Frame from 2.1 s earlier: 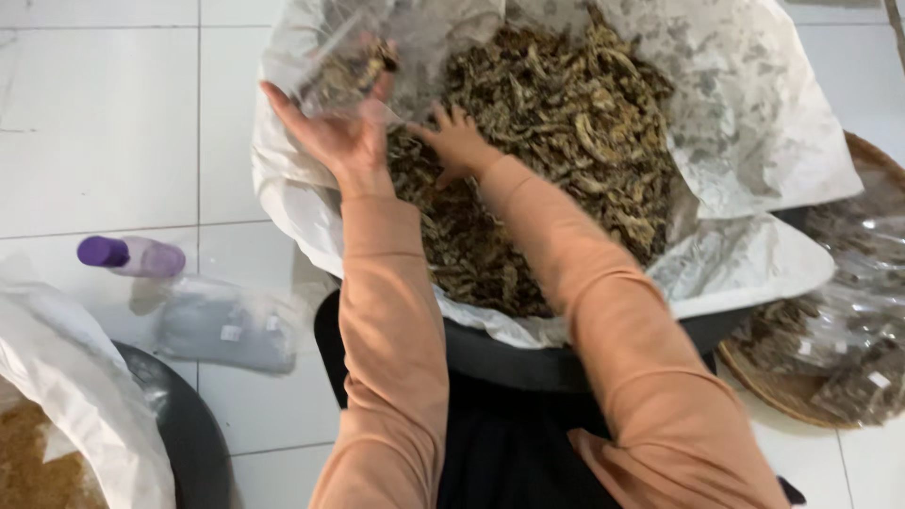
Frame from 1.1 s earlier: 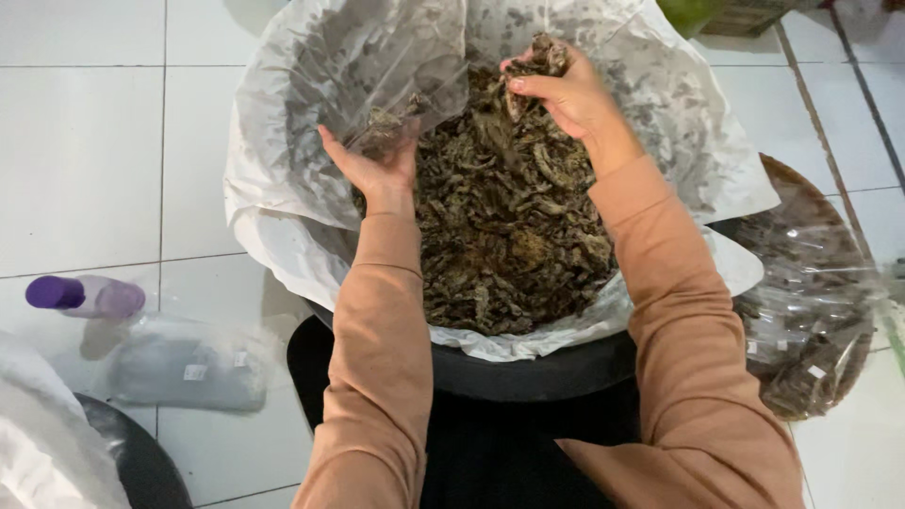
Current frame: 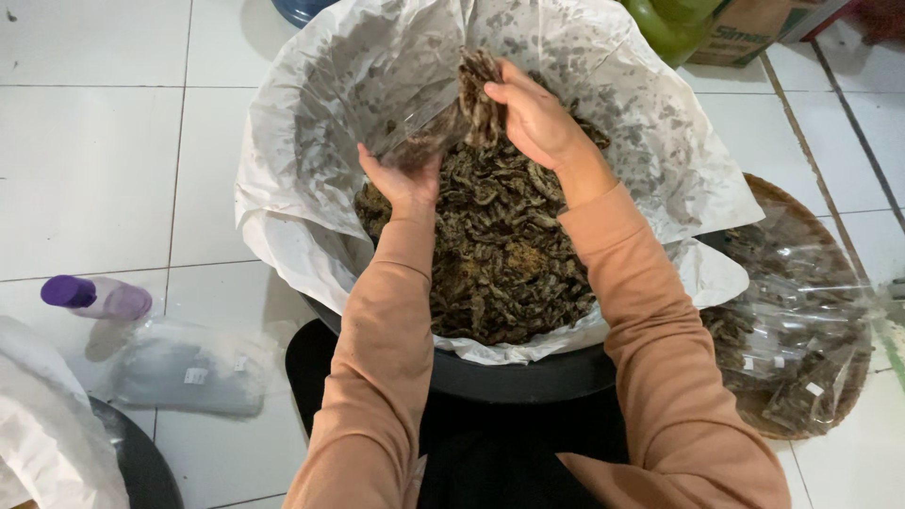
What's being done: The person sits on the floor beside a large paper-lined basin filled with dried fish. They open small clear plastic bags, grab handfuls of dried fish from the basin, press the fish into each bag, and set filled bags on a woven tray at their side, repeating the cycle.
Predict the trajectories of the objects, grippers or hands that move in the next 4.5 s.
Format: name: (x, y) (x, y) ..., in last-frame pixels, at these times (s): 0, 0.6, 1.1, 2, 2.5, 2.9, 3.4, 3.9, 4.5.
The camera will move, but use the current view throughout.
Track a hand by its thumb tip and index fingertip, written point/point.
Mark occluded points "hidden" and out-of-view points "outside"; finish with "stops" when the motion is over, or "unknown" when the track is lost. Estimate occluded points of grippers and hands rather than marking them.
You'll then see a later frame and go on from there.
small clear plastic bag: (427, 124) (437, 120) (423, 127) (390, 130) (408, 119) (414, 122) (412, 120) (413, 127) (388, 117)
handful of dried fish: (481, 96) (502, 90) (485, 121) hidden hidden hidden hidden hidden hidden
left hand: (360, 146)/(384, 117) (369, 138)/(400, 110) (357, 129)/(381, 107) (341, 125)/(356, 114) (365, 120)/(380, 109) (408, 123)/(422, 116) (335, 108)/(357, 92) (359, 117)/(383, 99) (327, 131)/(349, 109)
right hand: (492, 90)/(471, 64) (487, 104)/(498, 77) (478, 130)/(485, 117) (452, 219)/(453, 179) (487, 157)/(483, 136) (467, 154)/(455, 127) (473, 135)/(462, 109) (475, 143)/(460, 110) (472, 133)/(471, 120)

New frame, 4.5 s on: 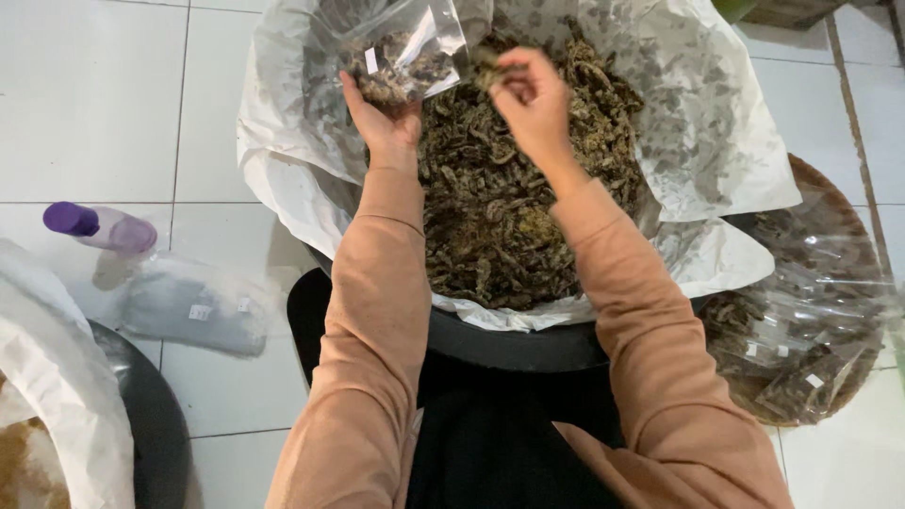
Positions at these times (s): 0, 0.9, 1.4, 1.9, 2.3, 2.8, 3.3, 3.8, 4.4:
small clear plastic bag: (403, 57) (828, 180) (834, 385) (766, 352) hidden hidden hidden hidden hidden
small clear plastic bag: hidden hidden hidden hidden hidden hidden (192, 289) (409, 72) (551, 166)
left hand: (336, 68)/(362, 44) (590, 165)/(585, 149) (397, 189)/(382, 161) unknown
right hand: (493, 82)/(493, 66) (772, 238)/(843, 199) (856, 447)/(871, 396) (787, 330)/(793, 341) (887, 238)/(895, 228) (605, 98)/(603, 97) (530, 146)/(532, 143) (600, 85)/(600, 66) (682, 86)/(685, 69)

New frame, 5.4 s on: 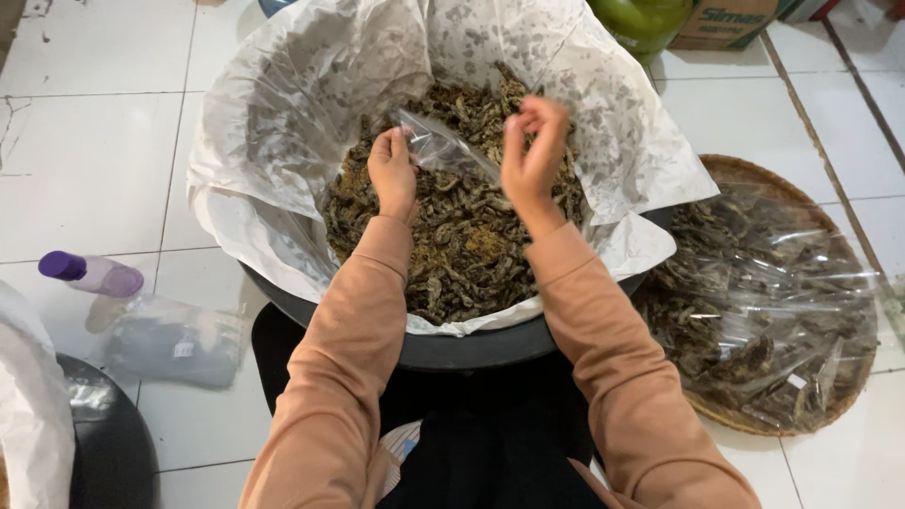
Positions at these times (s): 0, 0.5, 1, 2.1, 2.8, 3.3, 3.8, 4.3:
small clear plastic bag: (447, 146) (401, 117) (530, 129) (356, 123) (363, 122) (399, 126) (395, 138) (394, 140)
handful of dried fish: hidden hidden hidden hidden (437, 244) (452, 56) (405, 69) (431, 99)
left hand: (399, 124)/(413, 127) (430, 140)/(423, 114) (523, 193)/(510, 141) (274, 123)/(295, 122) (293, 139)/(322, 140) (332, 142)/(369, 136) (340, 148)/(374, 134) (339, 156)/(371, 139)
right hand: (514, 115)/(524, 102) (447, 157)/(433, 135) (515, 114)/(531, 81) (361, 176)/(374, 160) (442, 258)/(422, 244) (462, 51)/(459, 31) (389, 80)/(406, 49) (424, 106)/(425, 92)

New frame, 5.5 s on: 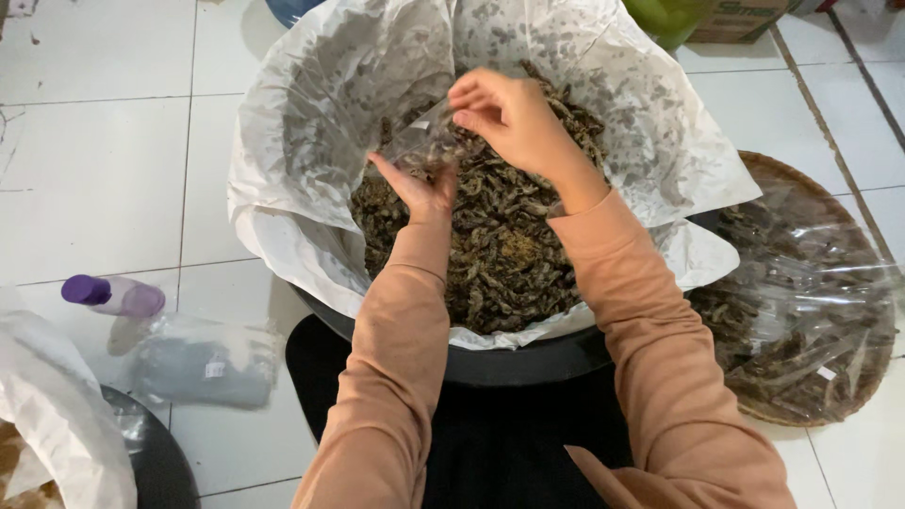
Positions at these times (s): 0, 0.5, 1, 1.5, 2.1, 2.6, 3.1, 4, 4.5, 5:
small clear plastic bag: (424, 141) (440, 106) (426, 139) (433, 143) (426, 140) (444, 120) (428, 109) (462, 129) (844, 332) (774, 336)
handful of dried fish: hidden hidden hidden (528, 180) (527, 101) (465, 112) hidden hidden hidden hidden
left hand: (364, 156)/(402, 124) (364, 137)/(408, 113) (368, 134)/(389, 112) (375, 132)/(397, 121) (379, 131)/(391, 126) (418, 130)/(433, 126) (371, 119)/(412, 108) (434, 130)/(471, 131) (482, 203)/(454, 165) unknown
right hand: (456, 109)/(458, 88) (478, 101)/(491, 101) (473, 133)/(470, 116) (533, 218)/(515, 174) (550, 113)/(554, 106) (489, 137)/(485, 125) (490, 136)/(490, 119) (485, 192)/(477, 157) (856, 383)/(875, 339) (772, 307)/(786, 323)

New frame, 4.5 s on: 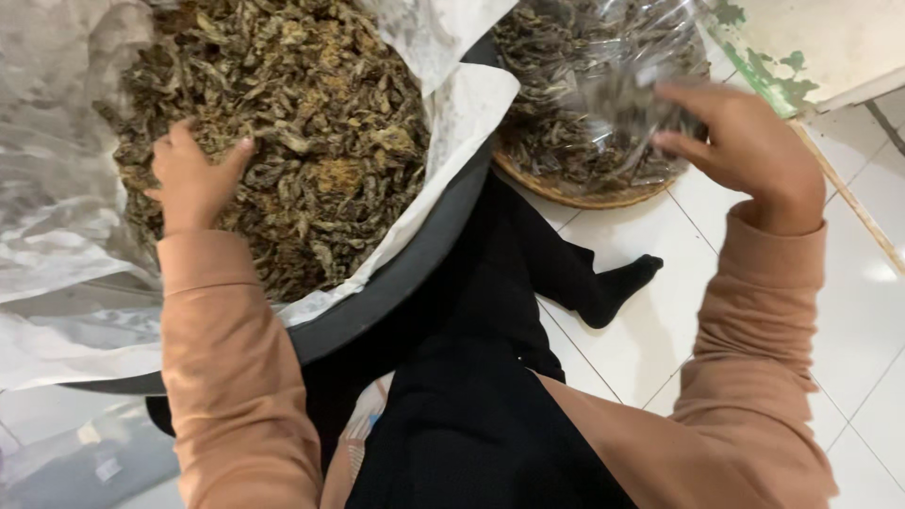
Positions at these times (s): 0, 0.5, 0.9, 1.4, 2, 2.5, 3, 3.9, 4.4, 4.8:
small clear plastic bag: (625, 102) (606, 123) hidden hidden hidden hidden hidden hidden hidden hidden
small clear plastic bag: hidden hidden hidden (68, 469) outside (288, 56) (259, 13) (112, 59) (162, 78) (277, 22)
right hand: (646, 146)/(650, 95) (595, 97)/(611, 105) (602, 55)/(621, 65) (280, 32)/(272, 26) (198, 31)/(191, 18) outside outside (191, 99)/(176, 87) (222, 94)/(174, 59) (224, 18)/outside

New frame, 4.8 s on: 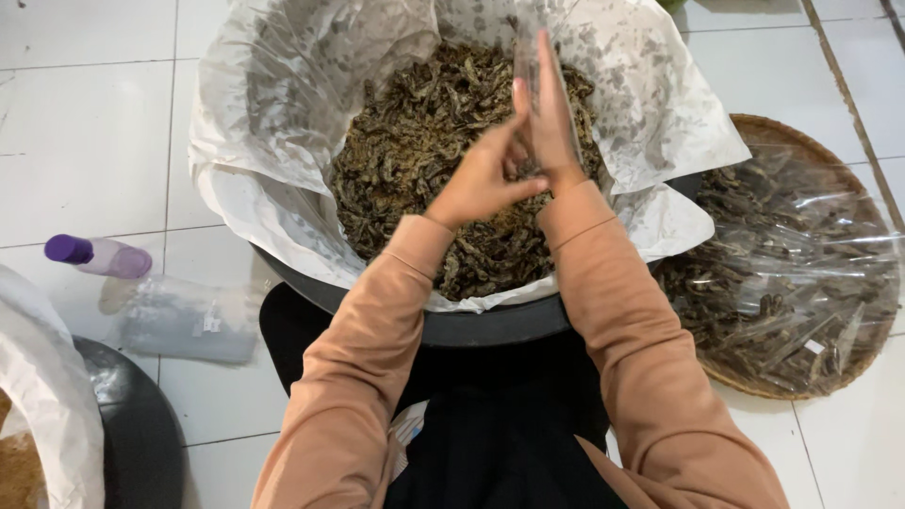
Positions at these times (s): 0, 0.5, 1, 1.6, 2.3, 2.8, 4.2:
small clear plastic bag: (544, 99) (357, 106) (369, 96) (376, 106) (372, 102) (388, 103) (387, 94)
handful of dried fish: hidden hidden hidden hidden hidden (438, 152) (371, 120)
left hand: (518, 160)/(501, 92) (292, 75)/(287, 79) (281, 103)/(289, 105) (286, 106)/(293, 110) (284, 111)/(296, 111) (305, 106)/(317, 107) (309, 111)/(345, 94)
right hand: (510, 80)/(533, 27) (440, 144)/(419, 121) (424, 140)/(423, 127) (511, 135)/(516, 122) (448, 203)/(382, 145) (445, 169)/(429, 154) (441, 202)/(398, 147)

